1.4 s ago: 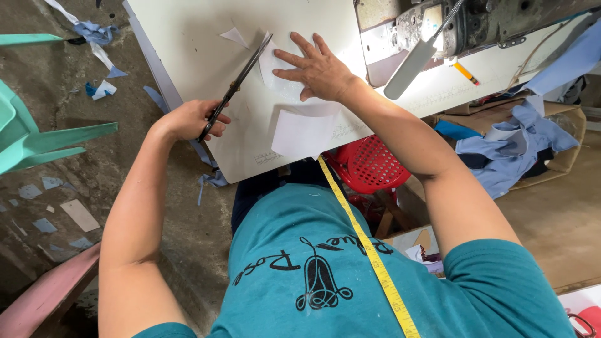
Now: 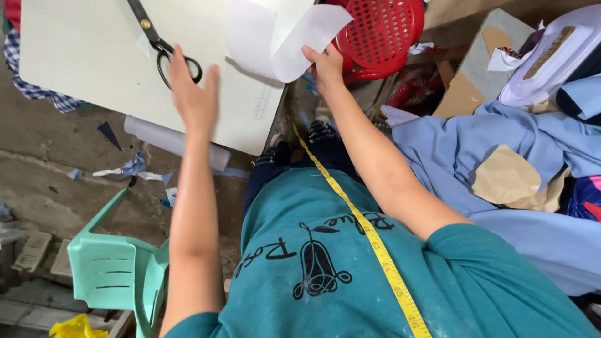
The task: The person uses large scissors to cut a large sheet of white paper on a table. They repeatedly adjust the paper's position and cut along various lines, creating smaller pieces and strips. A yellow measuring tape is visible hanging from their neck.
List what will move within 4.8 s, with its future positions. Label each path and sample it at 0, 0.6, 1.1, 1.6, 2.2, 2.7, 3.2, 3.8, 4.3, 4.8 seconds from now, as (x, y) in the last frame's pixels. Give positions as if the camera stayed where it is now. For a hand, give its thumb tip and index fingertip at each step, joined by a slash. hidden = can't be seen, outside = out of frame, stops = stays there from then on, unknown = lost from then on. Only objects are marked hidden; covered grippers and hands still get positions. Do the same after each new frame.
long white paper strip: (282, 42) (325, 42) (330, 17) (364, 26) (324, 62) (245, 141) (185, 188) (77, 224) (15, 199) outside
left hand: (215, 70)/(175, 53) (331, 36)/(273, 39) (244, 33)/(234, 19) (220, 69)/(215, 50) (199, 120)/(194, 116) (126, 218)/(120, 206) (109, 262)/(103, 252) (98, 303)/(108, 299) (88, 268)/(93, 269) outside
right hand: (303, 49)/(311, 38) (365, 52)/(368, 36) (502, 3)/outside outside (481, 20)/(479, 18) (372, 58)/(366, 48) (243, 82)/(244, 71) (26, 95)/(36, 96) outside outside

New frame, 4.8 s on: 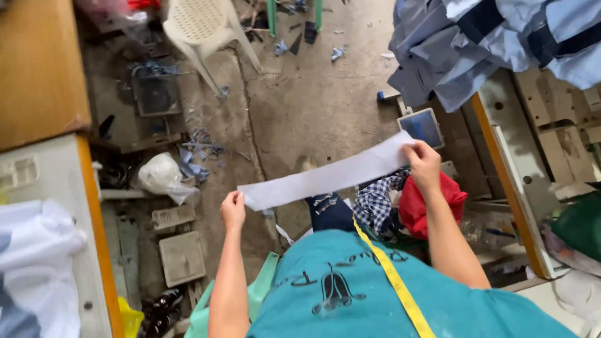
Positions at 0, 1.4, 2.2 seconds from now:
long white paper strip: (327, 177) outside outside
left hand: (241, 194)/(239, 192) outside outside
right hand: (403, 146)/(403, 145) outside outside

